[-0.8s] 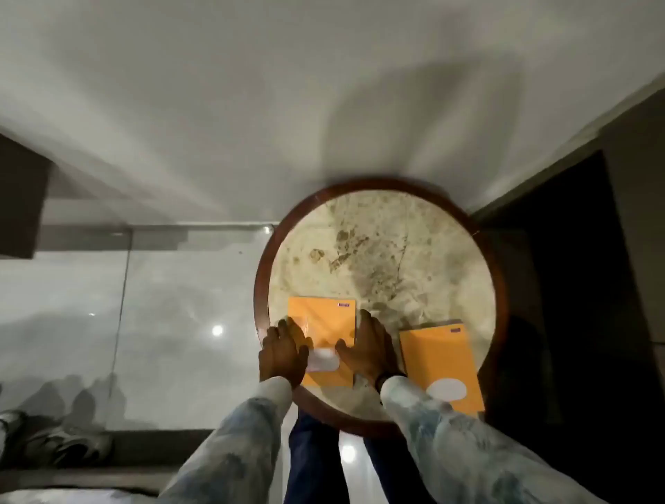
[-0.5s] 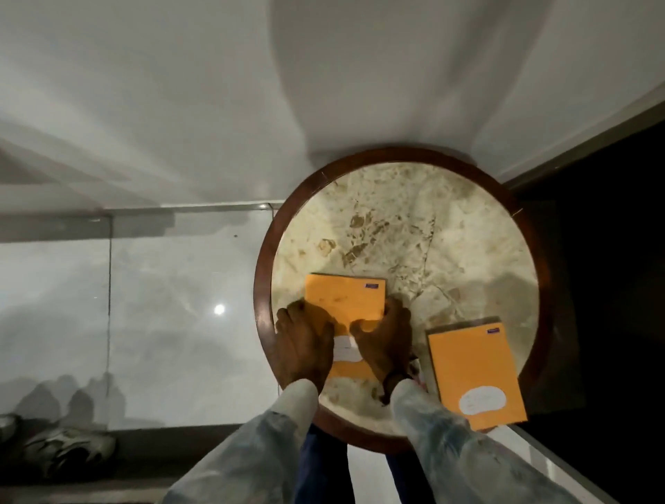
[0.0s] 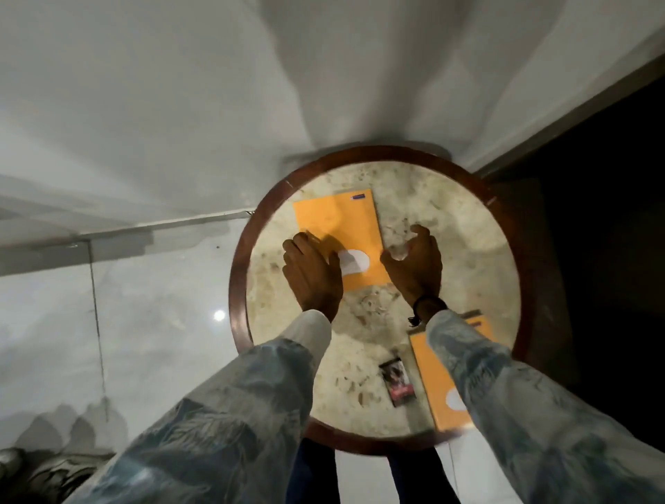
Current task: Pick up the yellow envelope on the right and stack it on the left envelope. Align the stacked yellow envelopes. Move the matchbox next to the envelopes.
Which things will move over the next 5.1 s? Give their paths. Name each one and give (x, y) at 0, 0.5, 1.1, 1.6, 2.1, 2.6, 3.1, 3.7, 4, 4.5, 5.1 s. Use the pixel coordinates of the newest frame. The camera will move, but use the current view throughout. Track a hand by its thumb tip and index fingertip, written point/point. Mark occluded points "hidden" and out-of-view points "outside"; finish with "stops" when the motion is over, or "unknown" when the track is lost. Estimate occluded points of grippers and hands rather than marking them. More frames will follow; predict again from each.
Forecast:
yellow envelope with white label: (457, 372) (462, 365) (394, 257) (343, 237) (341, 239) (353, 234) (342, 237) (331, 249) stops
black and red matchbox: (397, 381) (397, 381) (397, 381) (397, 381) (397, 381) (397, 381) (397, 381) (397, 381) (407, 374) (425, 362) (424, 222)
left hand: (329, 247)/(307, 242) (460, 375)/(420, 357) (376, 241)/(352, 234) (323, 230)/(303, 224) (321, 236)/(306, 220) (336, 241)/(320, 223) (314, 243)/(299, 229) (358, 257)/(341, 224) stops
right hand: (383, 255)/(410, 232) (473, 380)/(512, 351) (409, 272)/(431, 260) (357, 248)/(381, 230) (360, 256)/(381, 229) (372, 242)/(374, 238) (366, 249)/(384, 260) (388, 360)/(409, 323) (409, 352)/(413, 318) (410, 371)/(427, 335) (410, 223)/(437, 207)

